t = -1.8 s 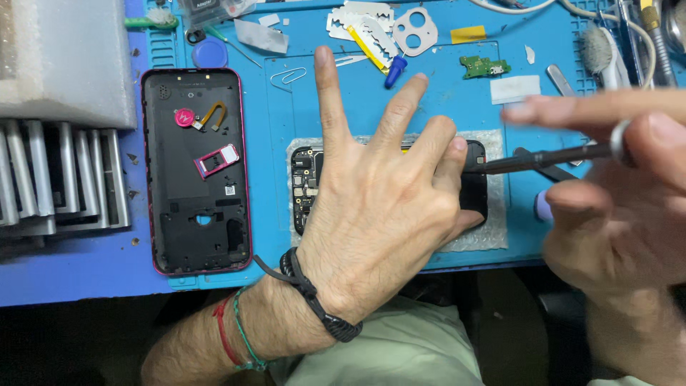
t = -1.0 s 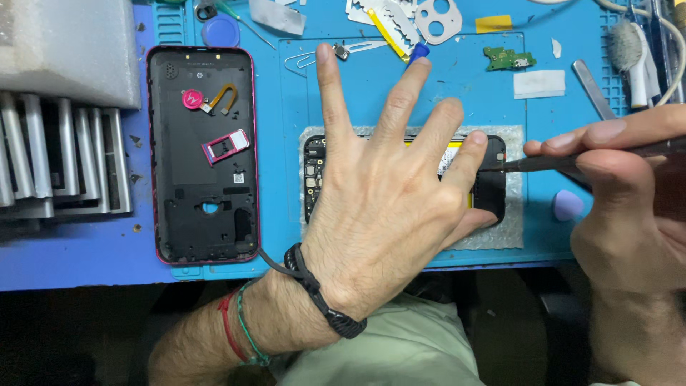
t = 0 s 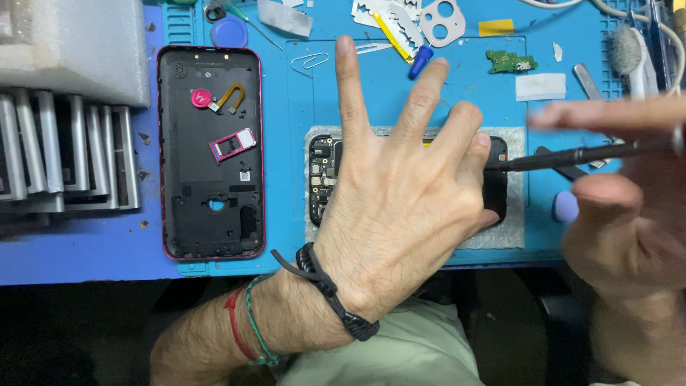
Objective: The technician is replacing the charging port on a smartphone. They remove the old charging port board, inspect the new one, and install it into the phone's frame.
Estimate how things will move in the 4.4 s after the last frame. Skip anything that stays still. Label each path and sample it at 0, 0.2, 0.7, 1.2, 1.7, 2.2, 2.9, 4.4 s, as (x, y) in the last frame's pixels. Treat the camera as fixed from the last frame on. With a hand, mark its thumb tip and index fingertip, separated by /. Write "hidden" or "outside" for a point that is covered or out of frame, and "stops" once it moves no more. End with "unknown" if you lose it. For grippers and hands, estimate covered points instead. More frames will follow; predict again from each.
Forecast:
dark precision screwdriver with silver cap: (587, 154) (595, 169) (593, 159) (588, 154) (578, 154) (616, 186) (569, 234) (584, 226)
left hand: (490, 214)/(467, 145) (485, 177)/(472, 153) (494, 218)/(473, 142) (495, 217)/(479, 137) (494, 220)/(473, 136) (490, 213)/(475, 149) (438, 254)/(427, 155) (179, 129)/(188, 189)
right hand: (589, 188)/(577, 110) (547, 151)/(592, 153) (567, 146)/outside (577, 153)/outside (535, 179)/outside (610, 180)/(599, 158) (518, 203)/(521, 176) (534, 192)/(543, 158)

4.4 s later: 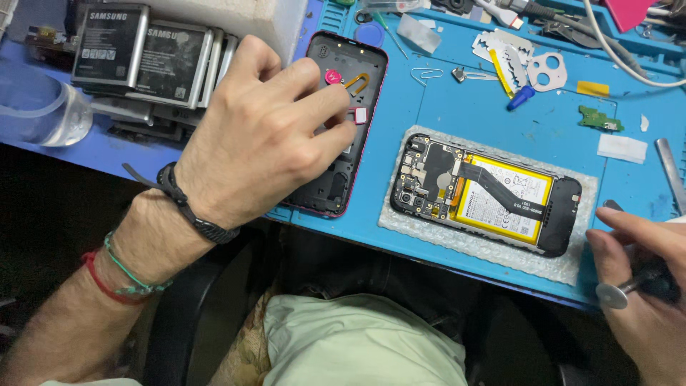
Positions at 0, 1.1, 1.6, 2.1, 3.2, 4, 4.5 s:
dark precision screwdriver with silver cap: (639, 281) outside outside outside outside outside (678, 176)
tiny screw: hidden hidden (624, 172) (606, 175) hidden hidden hidden
left hand: (337, 86)/(323, 136) (580, 127)/(591, 175) (630, 162)/(609, 173) (595, 222)/(583, 178) (585, 247)/(565, 166) (569, 258)/(565, 163) (591, 290)/(583, 196)
right hand: (594, 238)/(611, 209) outside outside (675, 155)/outside outside (659, 155)/outside (646, 153)/(669, 168)

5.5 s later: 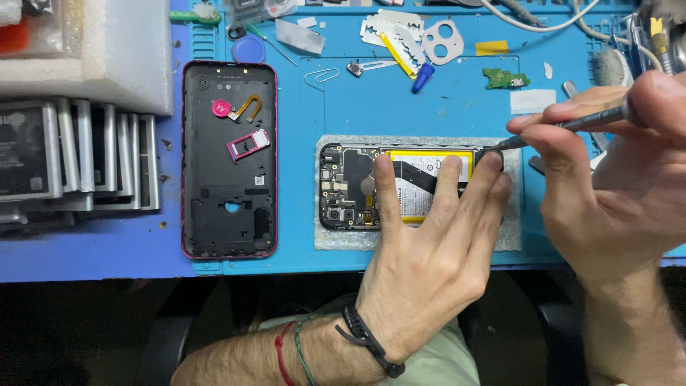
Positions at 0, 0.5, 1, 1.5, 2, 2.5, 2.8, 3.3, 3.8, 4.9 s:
dark precision screwdriver with silver cap: (568, 127) (590, 138) (606, 146) (619, 145) (633, 143) (672, 177) (661, 183) (639, 188) (651, 147) (596, 137)
tiny screw: hidden hidden hidden hidden hidden hidden hidden (538, 184) (529, 157) (523, 160)
left hand: (490, 225)/(506, 179) (397, 246)/(367, 219) (221, 102)/(219, 141) (232, 102)/(228, 125) (232, 97)/(232, 109) (536, 191)/(520, 203) (550, 190)/(529, 198) (539, 175)/(525, 189) (540, 152)/(516, 165) (531, 220)/(506, 140)

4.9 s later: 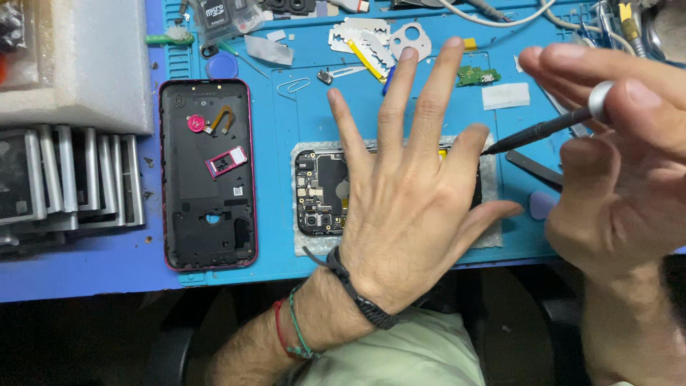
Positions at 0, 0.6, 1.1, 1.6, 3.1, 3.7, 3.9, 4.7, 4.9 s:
dark precision screwdriver with silver cap: (549, 127) (571, 137) (559, 123) (563, 123) hidden (617, 172) (615, 172) (608, 194) (601, 194)
left hand: (510, 214)/(474, 135) (487, 228)/(452, 152) (484, 225)/(445, 157) (485, 225)/(447, 159) (199, 120)/(196, 144) (452, 156)/(475, 187) (478, 171)/(485, 188) (483, 182)/(489, 193) (466, 186)/(486, 192)
right hand: (588, 135)/(631, 97) (546, 115)/(641, 90) (548, 117)/(625, 58) (550, 119)/(630, 54) unknown

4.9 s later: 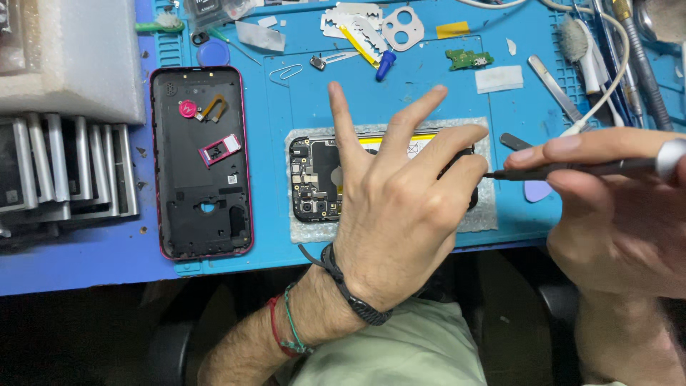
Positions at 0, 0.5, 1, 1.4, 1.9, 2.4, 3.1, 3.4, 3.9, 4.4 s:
dark precision screwdriver with silver cap: (587, 168) (577, 164) (566, 162) (557, 167) (546, 159) (548, 161) (554, 165) (550, 161) (575, 162) (560, 155)
left hand: (455, 166)/(475, 171) (491, 213)/(464, 181) (485, 212)/(480, 144) (228, 159)/(205, 125) (168, 157)/(182, 185) (196, 147)/(201, 183) (437, 157)/(404, 175) (437, 165)/(446, 167) (457, 164)/(453, 165) (448, 155)/(448, 161)
right hand: (574, 148)/(562, 145) (567, 162)/(671, 147) (570, 167)/(645, 148) (577, 156)/(563, 168) (542, 175)/(551, 142) unknown

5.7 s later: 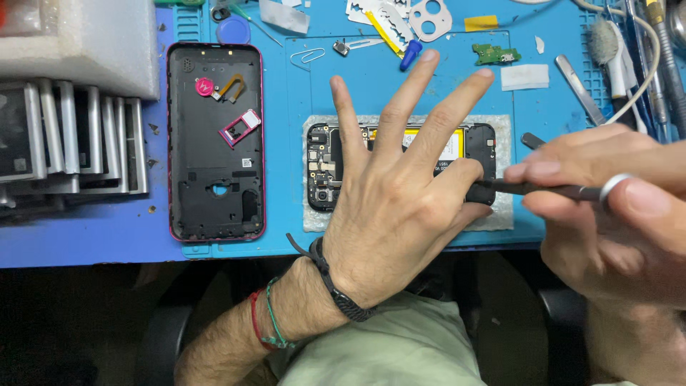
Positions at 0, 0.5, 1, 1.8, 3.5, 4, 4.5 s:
dark precision screwdriver with silver cap: (552, 190) (564, 177) (556, 165) (543, 160) (574, 150) (576, 156) hidden
left hand: (484, 216)/(454, 188) (476, 217)/(472, 138) (480, 207)/(461, 131) (463, 217)/(460, 123) (430, 196)/(454, 165) (218, 136)/(222, 153) (217, 110)/(213, 165)
right hand: (555, 195)/(606, 186) (562, 163)/(600, 167) (586, 165)/(650, 138) (546, 158)/(634, 136) (626, 153)/(605, 123) (600, 146)/(589, 130) unknown

